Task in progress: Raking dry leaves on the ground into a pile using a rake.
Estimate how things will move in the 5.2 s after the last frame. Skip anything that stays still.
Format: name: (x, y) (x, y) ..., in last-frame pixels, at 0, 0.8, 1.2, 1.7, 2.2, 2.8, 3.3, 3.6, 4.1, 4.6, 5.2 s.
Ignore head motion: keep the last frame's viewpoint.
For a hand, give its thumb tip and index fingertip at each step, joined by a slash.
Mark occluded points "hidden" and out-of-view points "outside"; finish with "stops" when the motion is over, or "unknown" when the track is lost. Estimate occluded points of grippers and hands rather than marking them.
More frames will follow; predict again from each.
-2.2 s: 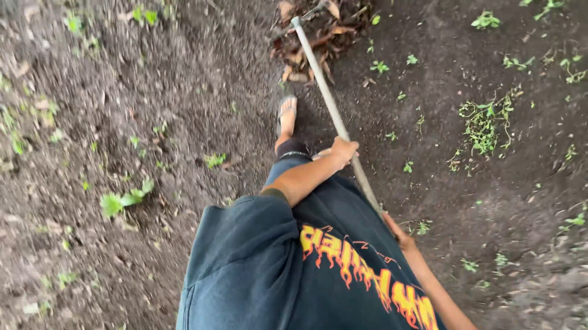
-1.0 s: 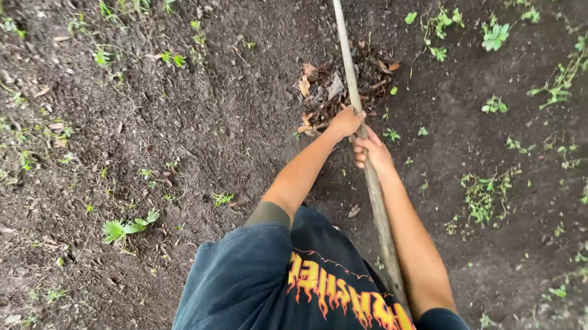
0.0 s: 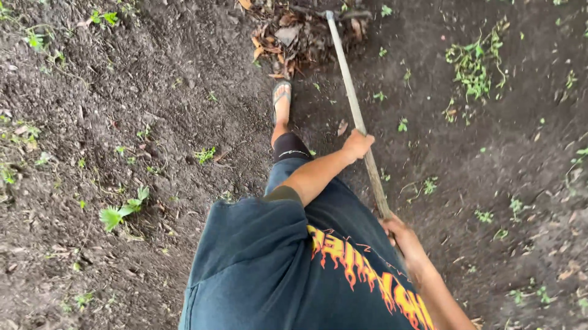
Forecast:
rake with long wooden handle: (356, 115) (351, 17) (343, 29) (354, 122) (355, 171) (284, 81) (297, 93) (315, 137) (365, 214) (367, 192) (373, 153)
left hand: (373, 136)/(359, 135) (369, 44)/(360, 39) (361, 62)/(339, 46) (374, 144)/(371, 141) (374, 189)/(372, 193) (304, 85)/(306, 91) (319, 101)/(307, 106) (339, 164)/(338, 161) (384, 233)/(374, 235) (379, 198)/(363, 190) (385, 166)/(372, 162)
right hand: (381, 218)/(383, 221) (352, 71)/(354, 71) (351, 103)/(348, 97) (376, 218)/(372, 212) (397, 288)/(392, 273) (297, 130)/(298, 130) (315, 156)/(313, 149) (347, 220)/(344, 210) outside/(411, 315) (386, 289)/(382, 285) (375, 200)/(376, 202)

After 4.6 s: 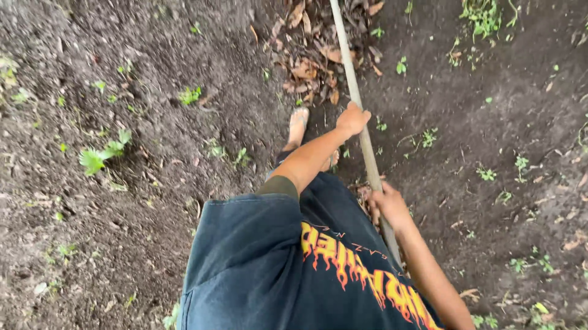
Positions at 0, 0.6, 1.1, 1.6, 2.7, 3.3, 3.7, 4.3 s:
rake with long wooden handle: (355, 96) (361, 44) (356, 115) (378, 192) (296, 74) (308, 150) (326, 208) (333, 187)
left hand: (369, 111)/(352, 108) (376, 69)/(362, 71) (361, 146)/(359, 145) (387, 221)/(371, 205) (312, 80)/(289, 66) (328, 164)/(322, 139) (341, 233)/(328, 203) (341, 197)/(339, 190)
right hand: (372, 195)/(368, 193) (361, 88)/(362, 92) (356, 197)/(353, 191) (388, 306)/(384, 290) (299, 114)/(305, 124) (325, 233)/(324, 226) (346, 321)/(349, 307) (321, 282)/(319, 282)

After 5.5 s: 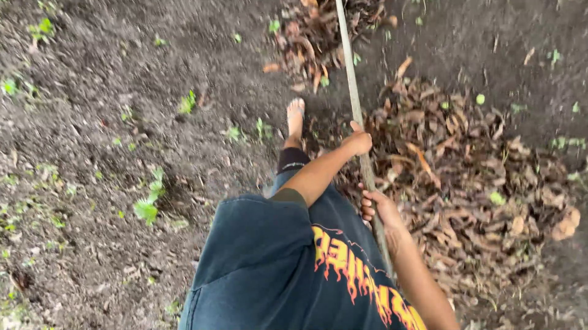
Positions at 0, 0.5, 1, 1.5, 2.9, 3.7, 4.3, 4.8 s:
rake with long wooden handle: (356, 110) (389, 201) (343, 144) (306, 122) (414, 229) (405, 225) (413, 285) (381, 249)
left hand: (365, 143)/(360, 133) (401, 225)/(394, 219) (354, 149)/(341, 149) (323, 125)/(308, 124) (420, 216)/(418, 219) (411, 230)/(405, 230) (420, 279)/(415, 277) (386, 238)/(380, 236)
right hand: (366, 192)/(360, 187) outside/(394, 312) (363, 246)/(361, 229) (334, 190)/(335, 185) (420, 321)/(412, 325) (423, 325)/(413, 319) outside (400, 321)/(400, 314)

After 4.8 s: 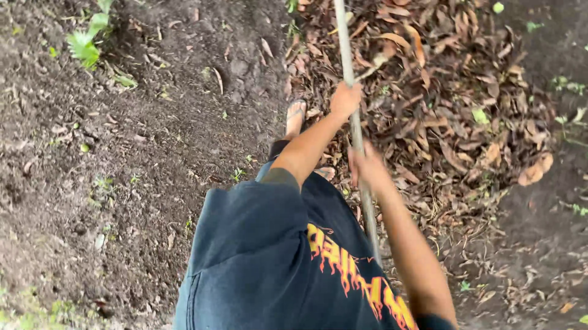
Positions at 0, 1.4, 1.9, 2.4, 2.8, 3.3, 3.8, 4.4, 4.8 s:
rake with long wooden handle: (349, 81) (373, 151) (300, 113) (192, 21) outside outside outside outside outside
left hand: (358, 85)/(351, 89) (388, 146)/(388, 152) (319, 106)/(321, 113) (233, 24)/(236, 28) outside outside outside outside outside
right hand: (350, 151)/(352, 149) (380, 259)/(375, 241) (323, 213)/(318, 200) (233, 118)/(231, 112) (184, 11)/(187, 19) outside outside outside outside

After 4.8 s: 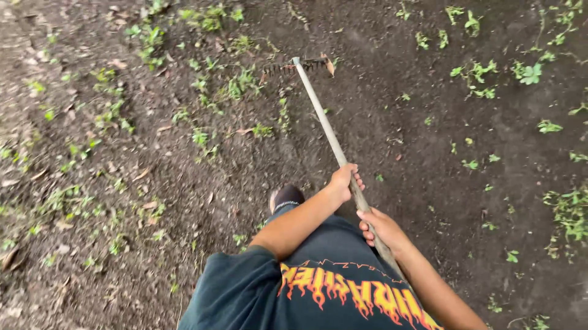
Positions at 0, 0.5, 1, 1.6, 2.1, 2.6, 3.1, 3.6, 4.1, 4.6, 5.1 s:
rake with long wooden handle: (338, 154) (361, 44) outside outside outside outside outside outside outside outside outside
left hand: (356, 165)/(356, 170) (375, 71)/(373, 76) outside outside outside outside outside outside outside outside outside
right hand: (359, 211)/(360, 214) (372, 89)/(372, 95) outside outside outside outside outside outside outside outside outside

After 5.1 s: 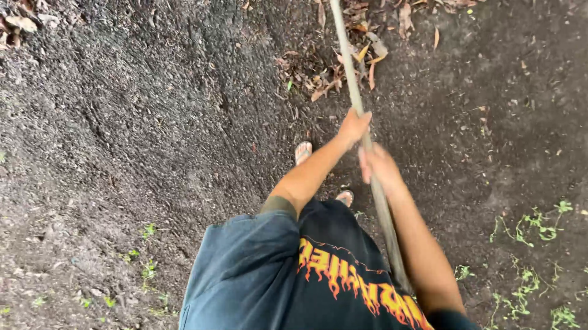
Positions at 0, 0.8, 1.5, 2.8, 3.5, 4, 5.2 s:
rake with long wooden handle: (355, 96) (360, 129) (374, 158) (378, 210) (308, 129) (325, 136) (409, 193)
left hand: (371, 112)/(364, 113) (374, 153)/(368, 158) (382, 174)/(370, 172) (385, 227)/(370, 220) (322, 131)/(315, 133) (341, 137)/(326, 139) (419, 199)/(408, 205)
right hand: (363, 149)/(364, 157) (371, 204)/(370, 205) (380, 277)/(379, 266) outside/(383, 324) (337, 206)/(333, 196) (357, 199)/(354, 182) (432, 274)/(428, 252)

